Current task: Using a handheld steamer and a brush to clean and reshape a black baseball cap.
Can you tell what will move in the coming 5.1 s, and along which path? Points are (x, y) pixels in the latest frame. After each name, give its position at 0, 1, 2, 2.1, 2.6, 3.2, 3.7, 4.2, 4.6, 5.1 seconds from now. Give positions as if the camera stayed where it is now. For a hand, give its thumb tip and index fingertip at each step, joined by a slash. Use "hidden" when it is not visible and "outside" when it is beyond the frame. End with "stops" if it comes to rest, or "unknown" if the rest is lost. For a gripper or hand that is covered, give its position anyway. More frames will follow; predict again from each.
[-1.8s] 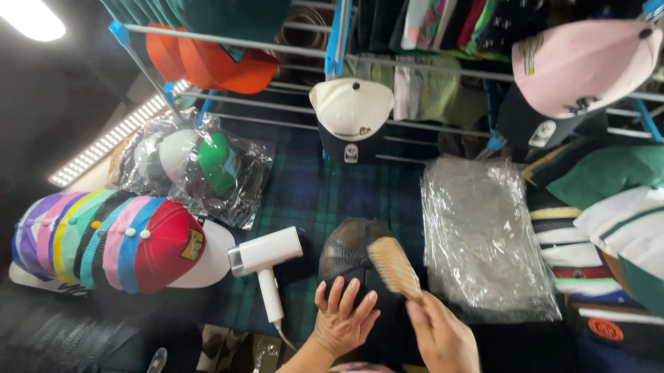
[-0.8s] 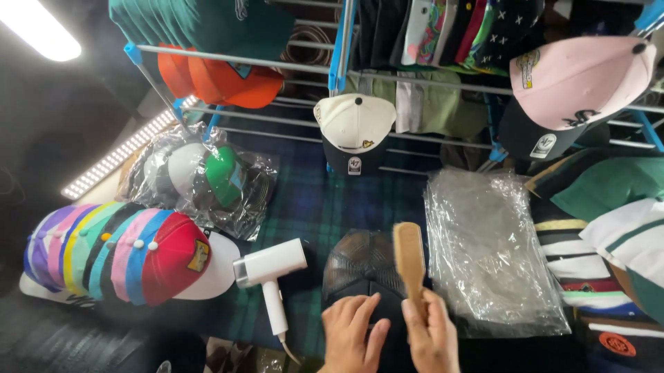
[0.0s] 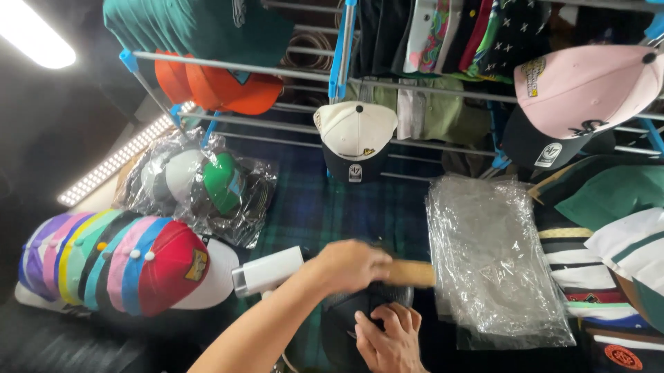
wooden bristle brush: (407, 274) (370, 234) (327, 273) (312, 304) (330, 286) (348, 284) (326, 245) (325, 243) (331, 240) (308, 325)
left hand: (387, 271)/(390, 260) (357, 232)/(346, 242) (319, 304)/(320, 299) (306, 327)/(305, 339) (319, 319)/(320, 301) (332, 315)/(325, 295) (313, 266)/(307, 255) (303, 258)/(308, 256) (314, 254)/(314, 261) (304, 358)/(302, 350)
right hand: (359, 327)/(358, 314) (358, 328)/(358, 319) (359, 327)/(356, 319) (360, 328)/(355, 319) (359, 326)/(355, 317) (362, 327)/(357, 317) (362, 328)/(356, 318) (362, 327)/(355, 317) (372, 325)/(368, 317) (383, 292)/(378, 272)

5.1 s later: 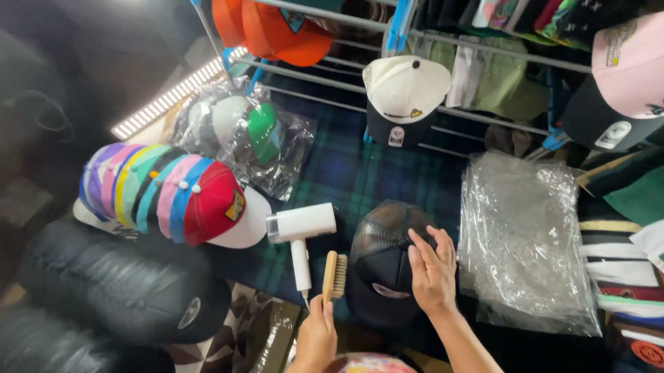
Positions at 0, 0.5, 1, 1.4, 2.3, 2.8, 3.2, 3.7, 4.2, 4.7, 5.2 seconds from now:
wooden bristle brush: (334, 278) (335, 287) (350, 285) (364, 323) (375, 337) (370, 312) (449, 326) (440, 281) (385, 326) (431, 314) (442, 283)
left hand: (328, 305)/(327, 300) (332, 315)/(332, 323) (310, 312)/(322, 307) (317, 292)/(332, 291) (353, 295)/(350, 309) (354, 304)/(354, 302) (352, 295)/(349, 307) (352, 297)/(348, 310) (351, 299)/(353, 308) (350, 296)/(348, 310) (377, 296)/(362, 270)
right hand: (414, 252)/(410, 233) (413, 270)/(410, 265) (372, 323)/(371, 315) (396, 342)/(397, 346) (402, 357)/(407, 361) (395, 337)/(402, 341) (469, 361)/(470, 367) (455, 327)/(459, 339) (413, 351)/(430, 365) (446, 351)/(443, 360) (442, 318)/(434, 325)

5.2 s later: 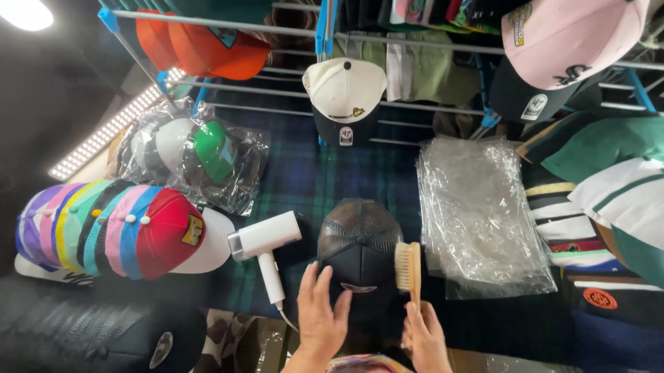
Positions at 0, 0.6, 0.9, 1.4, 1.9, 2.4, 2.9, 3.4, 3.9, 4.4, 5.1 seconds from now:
wooden bristle brush: (410, 269) (416, 264) (400, 227) (405, 215) (401, 214) (392, 209) (415, 235) (420, 254) (377, 241) (388, 223) (364, 206)
left hand: (346, 293)/(327, 270) (373, 289)/(369, 269) (372, 290)/(369, 269) (371, 286)/(369, 268) (371, 287)/(369, 269) (371, 288)/(369, 269) (371, 286)/(370, 270) (374, 286)/(371, 265) (382, 270)/(374, 243) (366, 232)/(374, 219) (336, 223)/(343, 208)
right hand: (413, 303)/(407, 311) (422, 289)/(418, 288) (414, 258)/(420, 244) (418, 233)/(423, 228) (417, 229)/(415, 232) (406, 215)/(414, 233) (429, 256)/(423, 270) (427, 286)/(423, 277) (375, 301)/(384, 270) (357, 287)/(357, 274) (362, 285)/(357, 273)

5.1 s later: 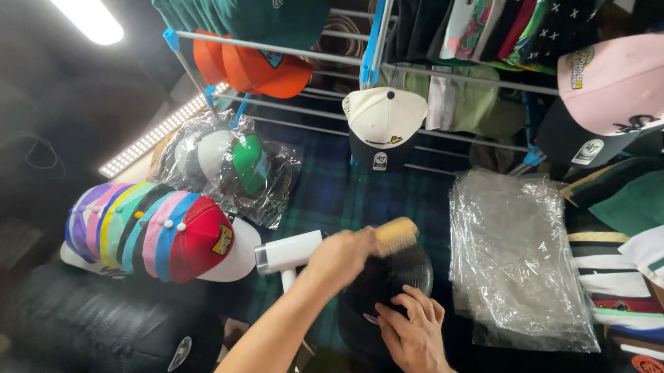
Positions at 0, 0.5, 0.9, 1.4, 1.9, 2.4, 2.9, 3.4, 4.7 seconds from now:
wooden bristle brush: (392, 237) (353, 249) (393, 287) (340, 301) (392, 333) (448, 338) (455, 304) (455, 263) (461, 312)
black mesh baseball cap: (384, 285) (384, 285) (384, 285) (384, 285) (384, 285) (384, 285) (386, 291) (393, 244) (382, 340)
left hand: (362, 251)/(370, 236) (340, 270)/(339, 255) (376, 315)/(369, 285) (337, 332)/(326, 305) (385, 361)/(386, 358) (353, 357)/(357, 360) (337, 284)/(337, 276) (353, 236)/(351, 226) (346, 329)/(346, 327)
right hand: (382, 319)/(378, 305) (398, 311)/(391, 304) (411, 299)/(411, 291) (411, 298)/(409, 282) outside/(371, 371) (452, 370)/(457, 352) (427, 316)/(427, 306) (434, 265)/(432, 253) (433, 339)/(436, 320)

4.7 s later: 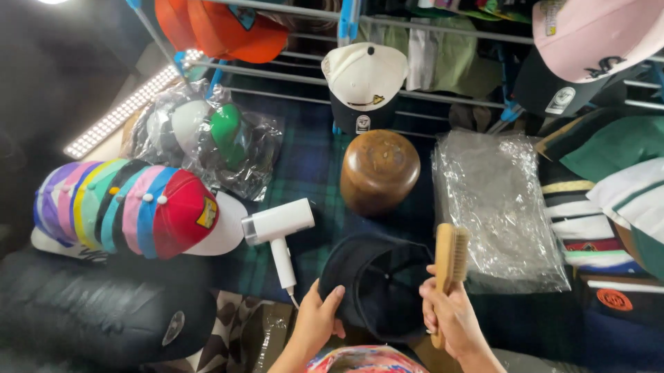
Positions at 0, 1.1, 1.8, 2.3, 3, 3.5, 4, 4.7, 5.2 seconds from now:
wooden bristle brush: (449, 261) (377, 238) (345, 291) (347, 302) (346, 269) (362, 259) (371, 258) (360, 244) (352, 248)
left hand: (341, 287)/(341, 286) (349, 301)/(345, 298) stops
right hand: (424, 287)/(427, 272) (384, 258)/(383, 273) (366, 305)/(373, 312) (368, 314)/(378, 320) (364, 291)/(369, 299) (376, 281)/(384, 294) (380, 280)/(392, 296) (370, 264)/(377, 279) (365, 269)/(376, 282)

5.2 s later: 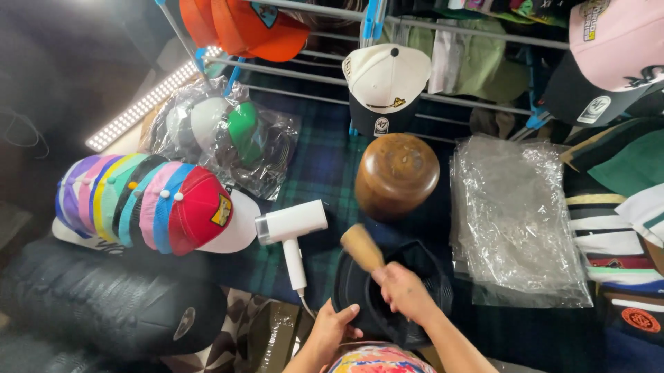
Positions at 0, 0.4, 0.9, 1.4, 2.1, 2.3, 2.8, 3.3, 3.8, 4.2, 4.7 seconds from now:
wooden bristle brush: (364, 250) (365, 265) (385, 257) (393, 244) (374, 245) (360, 261) (348, 286) (349, 301) (359, 291) (397, 248) (392, 253)
black mesh baseball cap: (388, 290) (388, 284) (383, 287) (384, 289) (384, 289) (388, 292) (395, 277) (396, 278) (396, 276) (384, 290) (385, 290)
right hand: (376, 272)/(388, 285) (380, 288)/(389, 299) (392, 281)/(402, 298) (396, 266)/(408, 287) (384, 268)/(390, 281) (375, 291)/(383, 301) (369, 301)/(376, 309) (370, 313)/(379, 319) (378, 308)/(386, 314) (401, 270)/(409, 288) (400, 275)/(409, 292)

